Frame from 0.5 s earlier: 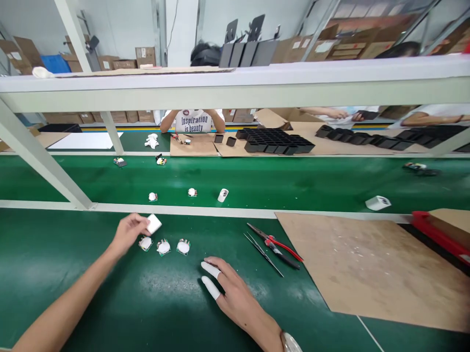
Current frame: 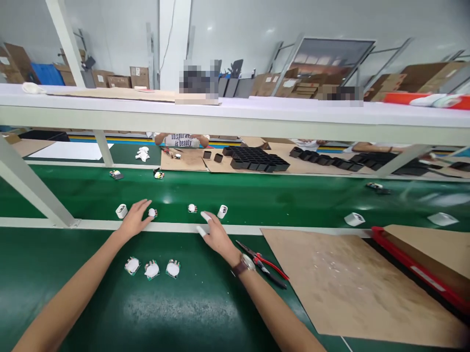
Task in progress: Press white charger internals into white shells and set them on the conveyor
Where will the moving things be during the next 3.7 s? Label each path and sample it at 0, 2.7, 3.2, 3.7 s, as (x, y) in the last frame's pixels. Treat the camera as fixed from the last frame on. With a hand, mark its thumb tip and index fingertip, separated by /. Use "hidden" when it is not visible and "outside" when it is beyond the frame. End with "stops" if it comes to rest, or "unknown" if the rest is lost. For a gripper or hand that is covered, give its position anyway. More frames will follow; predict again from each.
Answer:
left hand: (152, 217)/(153, 206) outside outside unknown

